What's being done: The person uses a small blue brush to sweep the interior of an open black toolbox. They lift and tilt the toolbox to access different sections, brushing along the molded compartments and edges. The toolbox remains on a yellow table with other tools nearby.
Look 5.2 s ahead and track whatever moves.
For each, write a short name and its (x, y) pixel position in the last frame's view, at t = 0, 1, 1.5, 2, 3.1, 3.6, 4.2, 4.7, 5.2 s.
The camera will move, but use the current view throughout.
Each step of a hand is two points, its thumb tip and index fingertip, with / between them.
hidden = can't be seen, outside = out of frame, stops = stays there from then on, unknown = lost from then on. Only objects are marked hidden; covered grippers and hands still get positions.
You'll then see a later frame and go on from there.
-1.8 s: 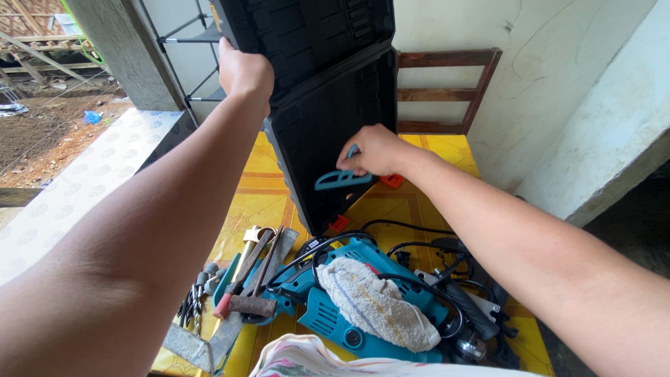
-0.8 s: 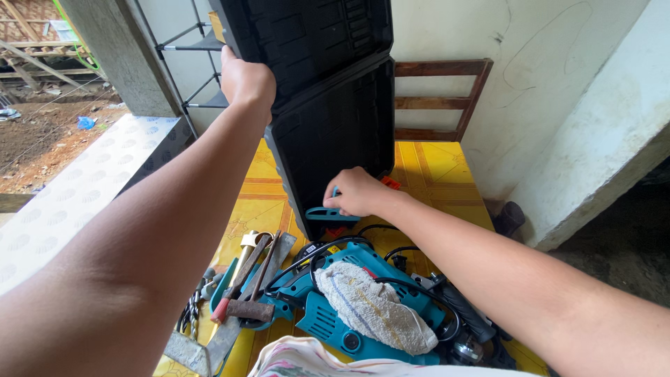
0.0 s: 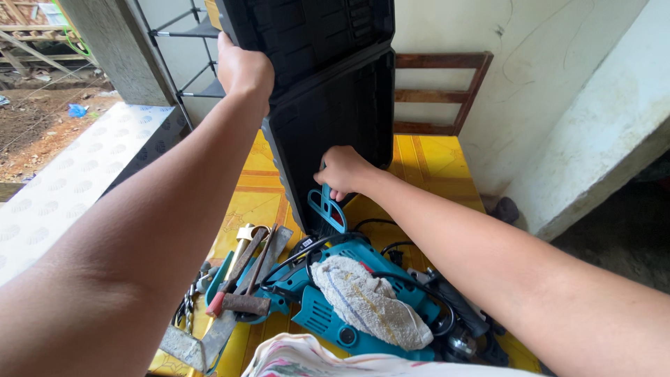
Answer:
small blue brush: (327, 208) (342, 208) (326, 199) (320, 195) (325, 190) (326, 205) (339, 199) (319, 205) (327, 178)
left hand: (242, 49)/(221, 39) (249, 61)/(222, 36) (247, 62)/(221, 37) (251, 64)/(218, 33) (248, 64)/(220, 37) (250, 63)/(220, 31) (246, 55)/(222, 37) (249, 63)/(221, 34) (246, 62)/(224, 35)
right hand: (317, 176)/(326, 183) (327, 172)/(335, 169) (326, 159)/(333, 161) (318, 153)/(322, 158) (337, 151)/(334, 157) (331, 169)/(332, 175) (345, 165)/(345, 168) (305, 181)/(316, 179) (310, 154)/(324, 147)

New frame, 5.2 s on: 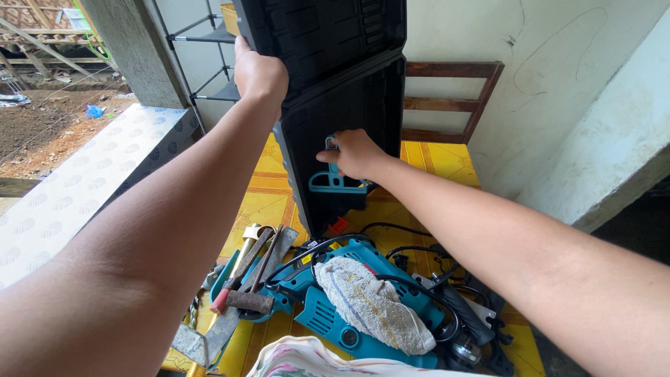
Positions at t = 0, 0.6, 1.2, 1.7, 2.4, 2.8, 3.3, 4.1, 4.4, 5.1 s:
small blue brush: (336, 181) (336, 209) (339, 210) (352, 191) (342, 212) (352, 197) (338, 206) (344, 193) (323, 197) (393, 159)
left hand: (262, 64)/(241, 38) (266, 69)/(239, 40) (267, 68)/(236, 38) (267, 68)/(238, 40) (266, 68)/(238, 39) (264, 69)/(234, 39) (254, 53)/(234, 40) (245, 37)/(258, 62) (267, 63)/(237, 35) (270, 75)/(241, 36)
right hand: (320, 157)/(334, 150) (324, 178)/(334, 183) (360, 180)/(363, 188) (364, 152)/(369, 160) (358, 179)/(362, 187) (354, 164)/(357, 168) (341, 172)/(345, 179) (339, 178)/(343, 179) (317, 200)/(325, 198) (418, 131)/(416, 141)

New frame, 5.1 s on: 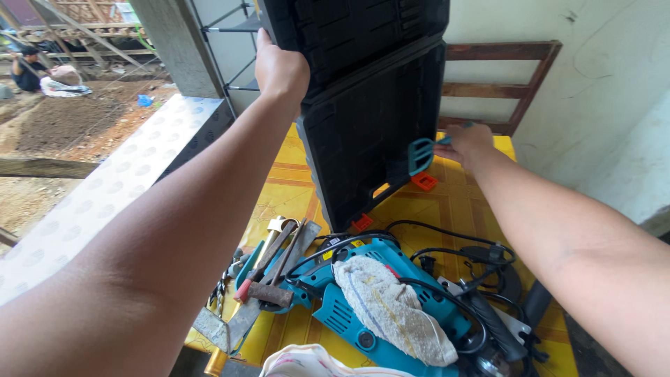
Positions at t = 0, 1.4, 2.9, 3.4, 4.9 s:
black plastic toolbox: (368, 84) (367, 88) (374, 88) (375, 88) (432, 72)
small blue brush: (421, 155) (423, 158) (432, 150) (443, 158) (459, 164)
left hand: (288, 65)/(260, 25) (291, 71)/(259, 34) (296, 65)/(264, 28) (296, 69)/(267, 26) (317, 32)/outside
right hand: (451, 125)/(448, 136) (430, 160)/(428, 157) (441, 141)/(440, 139) (432, 129)/(447, 128) (472, 140)/(469, 138)

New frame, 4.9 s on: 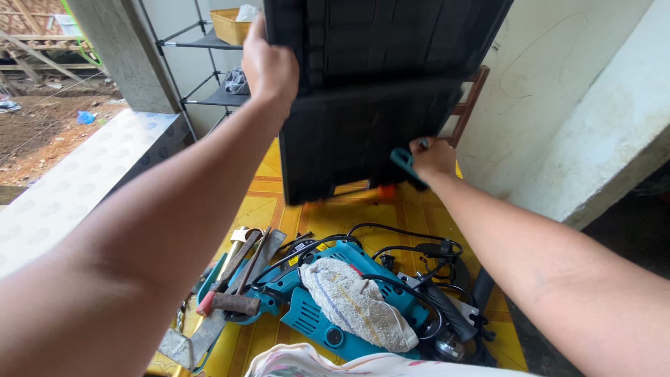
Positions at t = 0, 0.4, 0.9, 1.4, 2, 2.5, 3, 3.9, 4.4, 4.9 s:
black plastic toolbox: (377, 84) (373, 98) (368, 79) (362, 84) (355, 95) (349, 98) (348, 95) (347, 101) (343, 93) (339, 95)
small blue brush: (407, 165) (416, 176) (397, 173) (385, 173) (389, 183) (399, 159) (400, 164) (366, 181) (373, 158) (294, 176)
left hand: (273, 48)/(264, 9) (275, 73)/(277, 39) (263, 63)/(267, 28) (255, 64)/(260, 38) (257, 55)/(261, 38) (251, 51)/(255, 38) (254, 57)/(254, 33) (255, 60)/(252, 43) (240, 33)/(252, 46) (253, 50)/(254, 40)
right hand: (417, 144)/(414, 143) (424, 156)/(421, 160) (407, 152)/(402, 155) (395, 173)/(392, 172) (395, 175)/(393, 174) (405, 149)/(403, 152) (404, 142)/(405, 149) (371, 156)/(370, 165) (384, 136)/(383, 140) (301, 167)/(299, 172)

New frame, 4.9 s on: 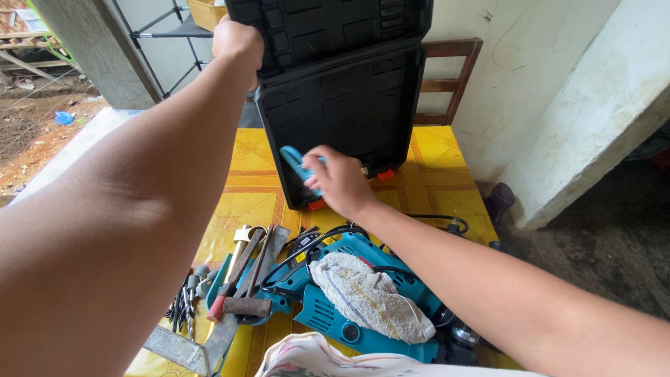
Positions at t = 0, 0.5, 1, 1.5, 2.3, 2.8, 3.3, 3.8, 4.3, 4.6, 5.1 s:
small blue brush: (299, 169) (301, 120) (296, 149) (310, 188) (350, 180) (310, 186) (327, 177) (317, 188) (328, 174) (310, 190) (323, 172)
left hand: (244, 34)/(244, 24) (218, 22)/(248, 36) (252, 24)/(252, 20) (252, 32)/(251, 16) (253, 44)/(234, 16) (258, 45)/(255, 43) (247, 28)/(244, 8) (248, 35)/(245, 13) (250, 39)/(244, 11) (254, 44)/(244, 24) (255, 44)/(244, 23)
right hand: (307, 159)/(304, 164) (304, 140)/(301, 142) (310, 162)/(306, 165) (322, 195)/(324, 198) (365, 151)/(366, 160) (320, 161)/(322, 165) (329, 156)/(333, 165) (304, 157)/(313, 162) (314, 146)/(320, 154) (306, 157)/(309, 164) (313, 143)/(320, 149)

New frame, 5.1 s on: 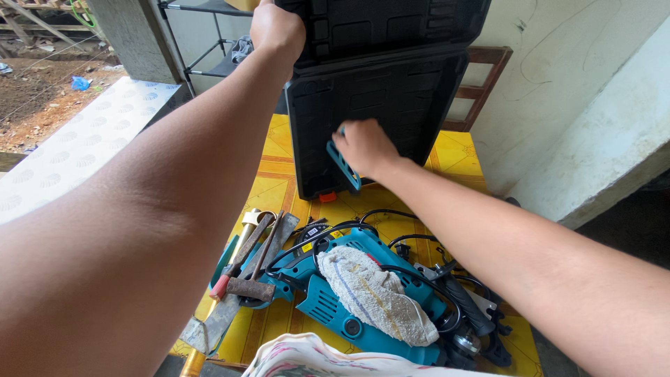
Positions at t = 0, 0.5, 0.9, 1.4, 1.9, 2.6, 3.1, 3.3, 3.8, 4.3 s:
small blue brush: (343, 165) (313, 174) (318, 175) (319, 195) (320, 182) (438, 160) (434, 169) (448, 182) (438, 173) (427, 174)
left hand: (290, 28)/(280, 5) (291, 29)/(278, 7) (287, 23)/outside (285, 19)/outside (285, 21)/outside (286, 33)/(274, 6) (291, 32)/(290, 39) (287, 32)/(285, 37) (284, 32)/(284, 38) outside/(296, 12)
right hand: (338, 135)/(343, 141) (309, 167)/(315, 166) (323, 140)/(326, 152) (320, 159)/(322, 168) (324, 148)/(326, 158) (452, 131)/(450, 136) (454, 142)/(458, 148) (473, 146)/(470, 159) (472, 145)/(465, 158) (467, 156)/(460, 162)

